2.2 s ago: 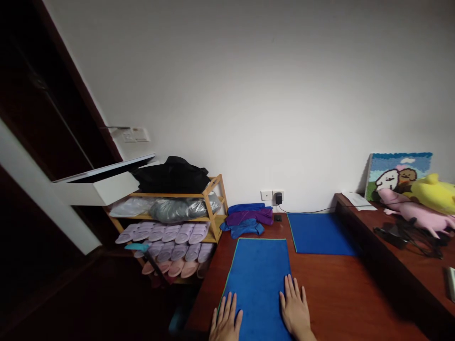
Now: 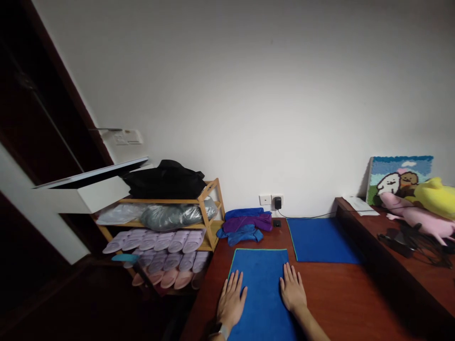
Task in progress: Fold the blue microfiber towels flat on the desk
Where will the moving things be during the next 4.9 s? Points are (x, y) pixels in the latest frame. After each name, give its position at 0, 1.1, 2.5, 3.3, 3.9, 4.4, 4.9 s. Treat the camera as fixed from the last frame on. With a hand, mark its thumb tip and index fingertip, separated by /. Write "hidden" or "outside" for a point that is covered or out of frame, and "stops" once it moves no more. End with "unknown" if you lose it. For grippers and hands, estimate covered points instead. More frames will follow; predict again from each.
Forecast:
left hand: (245, 289)/(242, 273) (256, 278)/(253, 263) (247, 266)/(243, 255) (243, 255)/(241, 245) (247, 275)/(247, 262) (245, 257)/(242, 247) (233, 276)/(231, 263)
right hand: (281, 278)/(284, 265) (278, 268)/(283, 256) (276, 259)/(281, 249) unknown

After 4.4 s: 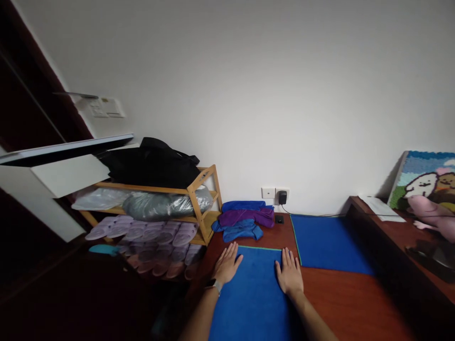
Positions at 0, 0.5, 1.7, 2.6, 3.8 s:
left hand: (242, 256)/(239, 244) (226, 278)/(226, 262) (269, 284)/(267, 266) (240, 319)/(237, 292) outside/(209, 313)
right hand: (276, 262)/(284, 250) (276, 262)/(284, 249) (279, 276)/(284, 261) (280, 304)/(289, 284) outside/(287, 313)

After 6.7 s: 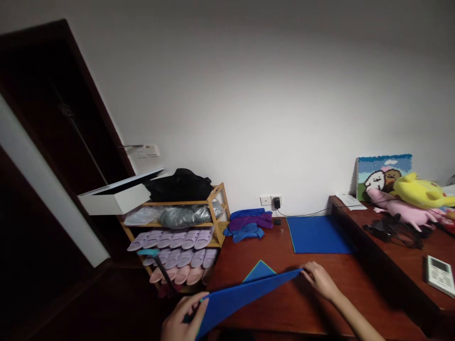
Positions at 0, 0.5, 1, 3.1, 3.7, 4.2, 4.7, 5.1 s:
blue towel with green trim: (249, 289) (280, 301) (308, 298) (312, 232) (306, 243) (305, 241) (300, 237) (300, 231)
left hand: (203, 298)/(203, 292) (202, 271)/(203, 263) (241, 260)/(241, 257) (286, 243)/(290, 241) (277, 255)/(282, 252) (274, 252)/(280, 247) (261, 209)/(263, 211) (255, 208)/(257, 214)
right hand: (302, 270)/(299, 271) (346, 260)/(340, 261) (401, 269)/(388, 265) unknown

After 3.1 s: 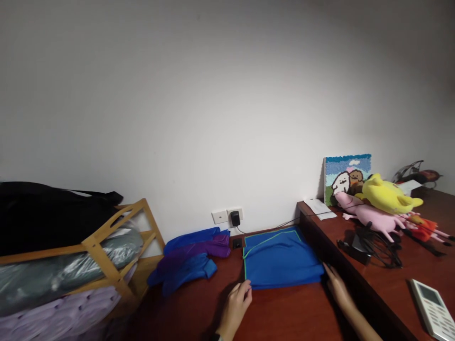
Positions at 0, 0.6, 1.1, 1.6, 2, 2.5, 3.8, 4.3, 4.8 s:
blue towel with green trim: (282, 265) (274, 285) (272, 283) (263, 306) (260, 313) (278, 325) (282, 294) (285, 286) (285, 263)
left hand: (247, 290)/(253, 285) (230, 322)/(239, 311) (226, 318)/(236, 304) (195, 255)/(201, 257) (167, 272)/(175, 281) (180, 269)/(197, 264) (240, 323)/(249, 320) (271, 275)/(267, 260) (276, 250)/(272, 240)

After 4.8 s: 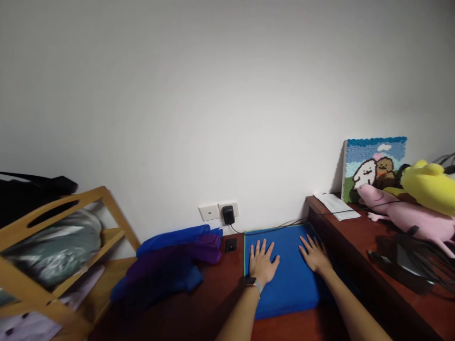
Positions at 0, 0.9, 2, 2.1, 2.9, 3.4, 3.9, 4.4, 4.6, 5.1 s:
large plain blue towel: (162, 284) (162, 284) (129, 325) outside hidden hidden hidden hidden hidden hidden
left hand: (279, 257)/(274, 242) outside outside outside unknown
right hand: (300, 247)/(301, 237) (266, 321)/(267, 291) outside outside unknown

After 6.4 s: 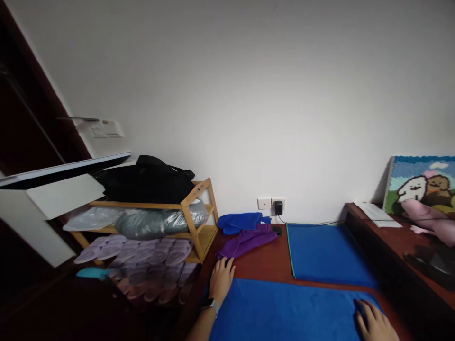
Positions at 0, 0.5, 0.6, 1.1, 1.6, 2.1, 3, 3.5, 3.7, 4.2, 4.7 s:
left hand: (231, 266)/(233, 258) (227, 263)/(229, 260) (227, 283)/(231, 275) (225, 300)/(224, 282) (224, 293)/(223, 277) (224, 293)/(222, 276) (217, 294)/(217, 278) (218, 291)/(214, 274) (218, 290)/(214, 273) (216, 304)/(217, 283) outside/(208, 334)
right hand: (358, 313)/(354, 302) (357, 314)/(354, 302) (356, 314)/(353, 303) (351, 313)/(349, 293) (259, 309)/(260, 287) (354, 304)/(355, 287) (262, 300)/(263, 280) (315, 305)/(316, 287) (355, 306)/(358, 289) (341, 312)/(343, 291) outside/(276, 324)

